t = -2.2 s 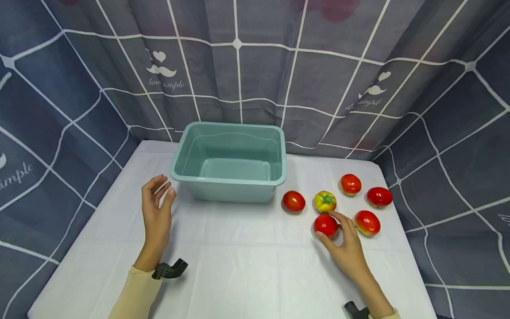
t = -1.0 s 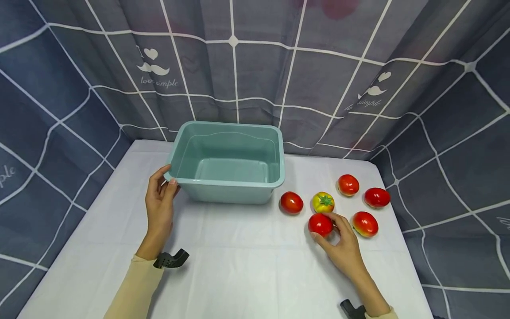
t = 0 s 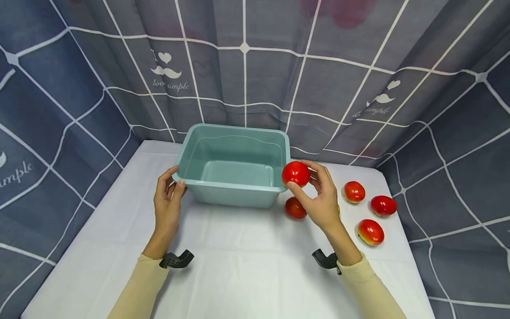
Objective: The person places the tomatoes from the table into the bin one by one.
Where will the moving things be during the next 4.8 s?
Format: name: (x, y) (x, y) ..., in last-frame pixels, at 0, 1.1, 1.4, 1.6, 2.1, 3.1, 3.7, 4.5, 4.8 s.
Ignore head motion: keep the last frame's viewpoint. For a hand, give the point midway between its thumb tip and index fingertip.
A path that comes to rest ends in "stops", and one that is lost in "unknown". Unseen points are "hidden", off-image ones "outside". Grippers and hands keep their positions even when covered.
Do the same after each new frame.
red tomato: (296, 175) (260, 155) (209, 174) stops
red tomato: (295, 208) (295, 208) (295, 208) (295, 208) (295, 208) (296, 207) (297, 207) (301, 198) (305, 191)
right hand: (295, 173) (253, 154) (254, 150) (256, 151) (290, 159) (293, 203) (292, 205) (299, 196) (303, 187)

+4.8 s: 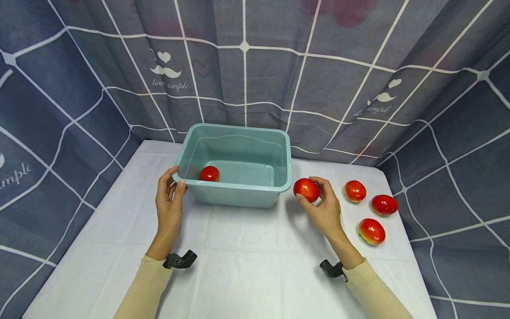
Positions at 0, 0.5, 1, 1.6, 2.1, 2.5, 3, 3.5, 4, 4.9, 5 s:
red tomato: (306, 191) (312, 173) (298, 162) (274, 162) (261, 161) (253, 164) stops
right hand: (303, 187) (310, 169) (294, 158) (267, 160) (252, 160) (251, 160) (269, 157) (304, 164) (326, 190) (327, 207) (327, 207)

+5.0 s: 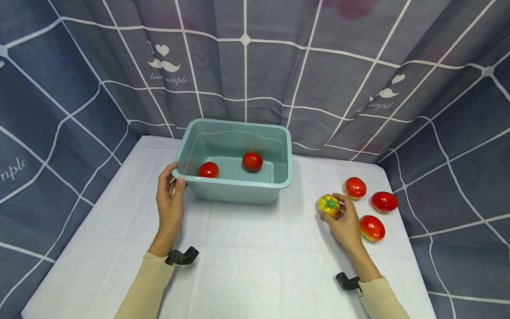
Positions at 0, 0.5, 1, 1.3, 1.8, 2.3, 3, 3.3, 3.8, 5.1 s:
yellow and red tomato with green stem: (328, 206) (329, 203) (324, 189) (321, 181) (306, 164) (278, 157) (257, 160) (228, 174) stops
right hand: (328, 204) (328, 201) (323, 187) (321, 178) (307, 162) (275, 155) (251, 158) (252, 158) (268, 157) (361, 208)

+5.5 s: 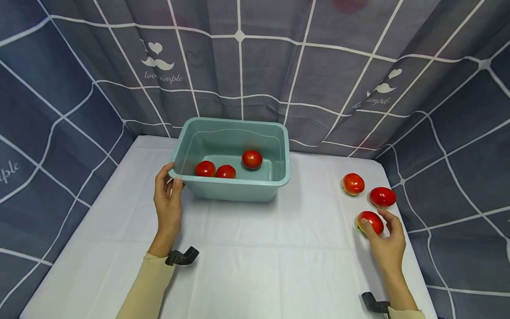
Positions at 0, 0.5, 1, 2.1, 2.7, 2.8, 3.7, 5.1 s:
red tomato with yellow patch: (370, 222) (369, 223) (369, 222) (326, 185) (301, 157) (297, 154) (260, 142) (260, 178)
right hand: (374, 217) (372, 221) (371, 219) (329, 182) (304, 154) (297, 152) (255, 138) (263, 138)

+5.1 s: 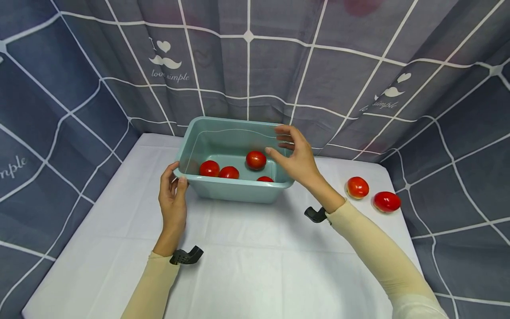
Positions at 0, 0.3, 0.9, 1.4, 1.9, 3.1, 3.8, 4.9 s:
orange-red tomato: (357, 187) (357, 187) (357, 187) (360, 187) (358, 187) (355, 179) (340, 163) (291, 142)
right hand: (270, 139) (298, 143) (347, 166) (358, 180) (357, 184) (354, 176) (339, 161) (287, 141)

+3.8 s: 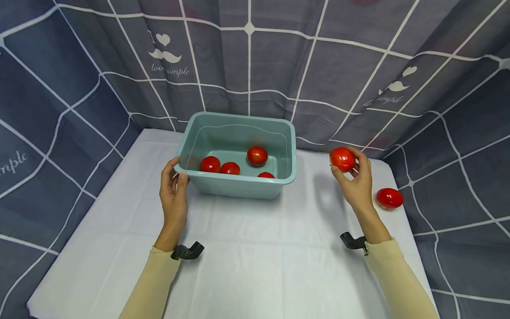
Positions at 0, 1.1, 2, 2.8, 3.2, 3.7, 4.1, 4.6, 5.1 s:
orange-red tomato: (343, 159) (292, 138) (262, 140) (248, 174) stops
right hand: (341, 157) (288, 137) (256, 139) (252, 133) (282, 138) (331, 159) (372, 181) (395, 193) (395, 196)

